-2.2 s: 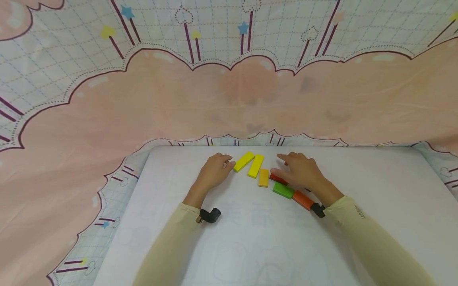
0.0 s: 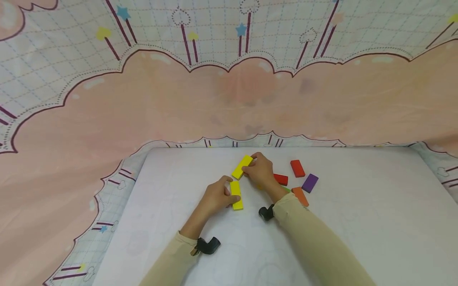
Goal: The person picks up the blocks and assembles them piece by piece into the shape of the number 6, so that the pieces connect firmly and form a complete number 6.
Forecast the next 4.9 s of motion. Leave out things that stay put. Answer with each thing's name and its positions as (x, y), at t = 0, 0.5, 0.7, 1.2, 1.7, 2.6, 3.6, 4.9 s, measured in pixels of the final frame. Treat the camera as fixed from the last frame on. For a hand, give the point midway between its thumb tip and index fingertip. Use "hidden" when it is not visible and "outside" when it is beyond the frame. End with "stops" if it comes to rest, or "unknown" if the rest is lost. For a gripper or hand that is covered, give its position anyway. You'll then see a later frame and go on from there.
short amber-yellow block: (263, 183) (263, 183) hidden hidden hidden (266, 180) (267, 181) (257, 205)
left hand: (232, 189) (229, 196) (228, 195) (229, 194) (229, 194) (235, 174) unknown
right hand: (241, 163) (241, 167) (239, 166) (238, 164) (238, 164) (259, 175) (262, 177) (252, 198)

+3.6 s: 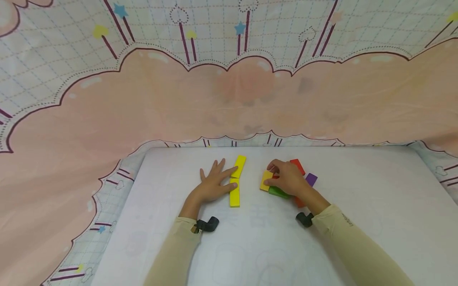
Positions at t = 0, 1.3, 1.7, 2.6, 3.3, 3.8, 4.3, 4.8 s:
short amber-yellow block: (266, 180) (257, 204) (253, 210) (248, 207) stops
right hand: (261, 177) (252, 197) (248, 203) (245, 202) (244, 202) (243, 207) stops

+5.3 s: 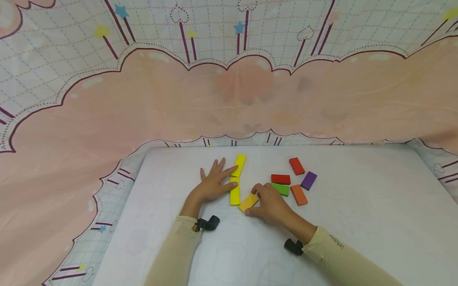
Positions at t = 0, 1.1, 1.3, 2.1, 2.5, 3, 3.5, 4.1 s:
green block: (281, 189) (281, 189) (280, 189) (278, 189) (278, 189) (277, 191) (273, 194) (270, 197)
right hand: (243, 204) (244, 201) (254, 195) (276, 191) (276, 193) (275, 194) (270, 196) (267, 200)

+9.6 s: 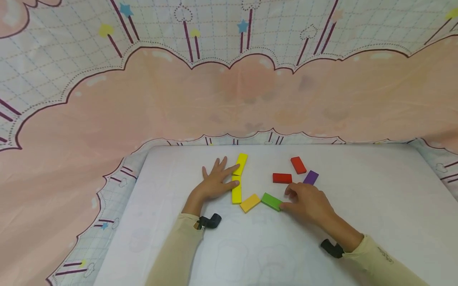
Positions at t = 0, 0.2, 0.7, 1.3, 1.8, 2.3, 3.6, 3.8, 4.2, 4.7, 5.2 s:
orange block: (299, 191) (299, 191) (300, 193) (301, 193) (304, 195) (302, 203) (294, 216) stops
right hand: (278, 202) (284, 199) (294, 194) (294, 193) (296, 196) (296, 197) (287, 209) (286, 209) (284, 209) (285, 211) (286, 218)

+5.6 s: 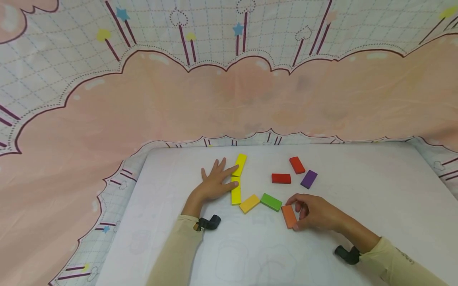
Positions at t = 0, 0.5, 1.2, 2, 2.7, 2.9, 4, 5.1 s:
purple block: (308, 180) (308, 180) (308, 180) (308, 180) (308, 180) (308, 180) (309, 179) (309, 191)
right hand: (284, 217) (284, 216) (283, 216) (284, 213) (292, 198) (297, 189) (306, 180) (301, 186)

